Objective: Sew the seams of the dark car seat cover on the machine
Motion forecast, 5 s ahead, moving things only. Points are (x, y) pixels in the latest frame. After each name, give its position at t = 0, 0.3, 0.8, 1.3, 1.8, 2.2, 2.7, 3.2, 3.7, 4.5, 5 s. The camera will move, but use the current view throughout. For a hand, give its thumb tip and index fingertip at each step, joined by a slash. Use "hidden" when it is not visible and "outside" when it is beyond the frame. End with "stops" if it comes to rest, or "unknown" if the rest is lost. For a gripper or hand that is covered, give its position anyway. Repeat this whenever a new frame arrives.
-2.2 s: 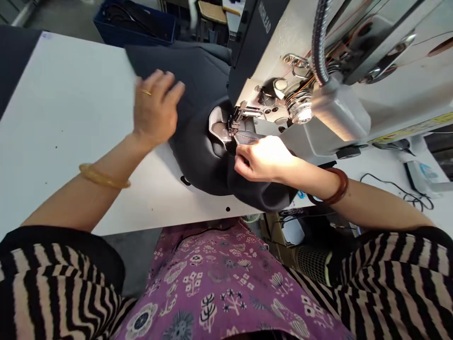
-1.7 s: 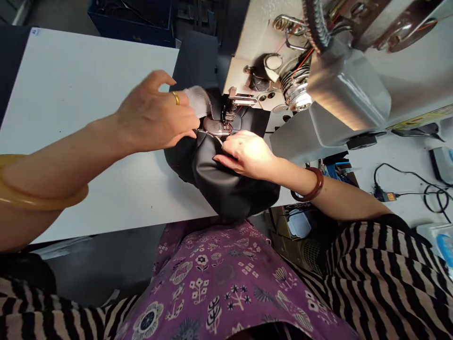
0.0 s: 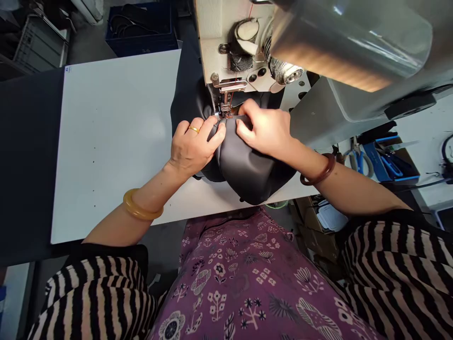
dark car seat cover: (234, 151) (239, 150) (242, 147) (242, 147) (241, 146) (241, 144) (242, 145) (239, 145) (240, 145) (238, 146) (233, 141)
left hand: (212, 140)/(225, 128) (213, 143)/(227, 125) (218, 142)/(227, 122) (216, 143)/(225, 123) (217, 142)/(226, 124) (218, 141)/(225, 125) (217, 143)/(226, 129) (216, 142)/(227, 127) (216, 142)/(226, 126) (215, 141)/(226, 125) (245, 130)/(245, 130)
right hand: (238, 121)/(240, 117) (240, 116)/(244, 109) (236, 109)/(242, 105) (234, 108)/(240, 107) (235, 106)/(240, 105) (234, 106)/(241, 106) (235, 108)/(240, 109) (235, 106)/(238, 106) (235, 106)/(236, 107) (236, 106)/(236, 106) (244, 166)/(230, 156)

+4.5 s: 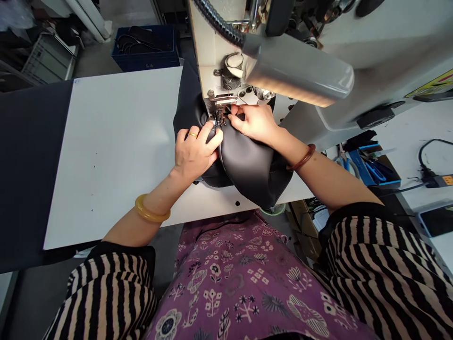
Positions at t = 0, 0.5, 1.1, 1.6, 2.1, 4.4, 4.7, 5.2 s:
dark car seat cover: (234, 151) (228, 147) (230, 147) (220, 139) (217, 141) (218, 152) (217, 149) (220, 157)
blue thread snips: hidden (329, 179) (314, 167) (269, 134) hidden (305, 183) stops
left hand: (212, 147)/(222, 132) (239, 137)/(239, 137) (242, 138)/(237, 127) (242, 141)/(245, 129) (241, 141)/(245, 132) (196, 174)/(200, 161) (189, 156)/(203, 140) (201, 156)/(219, 138)
right hand: (231, 116)/(231, 116) (238, 168)/(226, 160) (316, 172)/(313, 170) (273, 139)/(285, 133) unknown

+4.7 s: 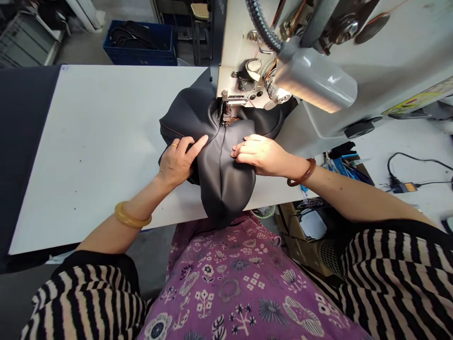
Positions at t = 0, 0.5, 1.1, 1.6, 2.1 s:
dark car seat cover: (219, 149) (223, 156) (226, 157) stops
left hand: (190, 154)/(205, 139) (204, 155)/(222, 138) (208, 148)/(220, 139) (205, 150)/(219, 139) (203, 145)/(220, 134)
right hand: (243, 159)/(238, 164) (243, 155)/(235, 153) (241, 143)/(239, 146) (241, 137)/(242, 141) (240, 134)/(242, 136)

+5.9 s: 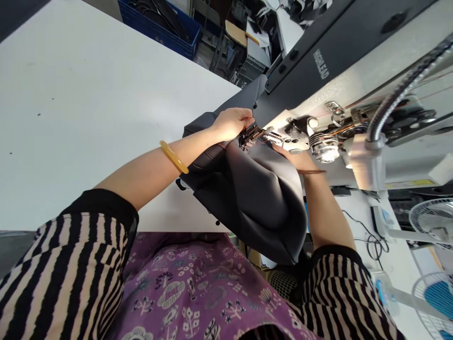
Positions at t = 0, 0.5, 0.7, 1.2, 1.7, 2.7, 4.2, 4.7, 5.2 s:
dark car seat cover: (248, 179) (252, 183) (252, 184) (242, 171) (242, 171) (237, 174) (233, 179) (235, 179) (237, 177)
blue thread snips: hidden hidden hidden (289, 204) (278, 211) stops
left hand: (248, 121)/(248, 129) (248, 119)/(252, 127) (250, 119)/(253, 126) (201, 117)/(212, 116) (251, 242)/(280, 225) (232, 233)/(223, 220) unknown

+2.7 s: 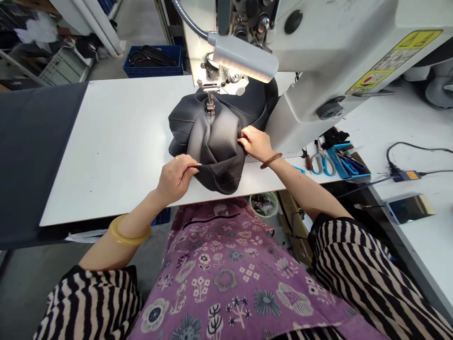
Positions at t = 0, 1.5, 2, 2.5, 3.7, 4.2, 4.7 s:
right hand: (243, 137)/(243, 138) (224, 134)/(222, 137) unknown

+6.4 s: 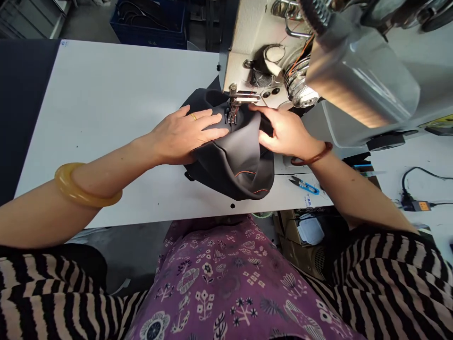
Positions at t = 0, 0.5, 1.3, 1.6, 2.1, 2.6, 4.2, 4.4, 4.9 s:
left hand: (205, 144)/(224, 133) (205, 173)/(218, 172) (203, 152)/(218, 150) (204, 148)/(218, 143) (203, 161)/(228, 154) (205, 170)/(220, 161) unknown
right hand: (259, 135)/(250, 121) (257, 165)/(263, 172) (256, 145)/(246, 141) (257, 140)/(243, 134) (260, 168)/(247, 167) (260, 167)/(251, 153) (237, 168)/(241, 152) (238, 155)/(241, 141) (267, 156)/(250, 142)

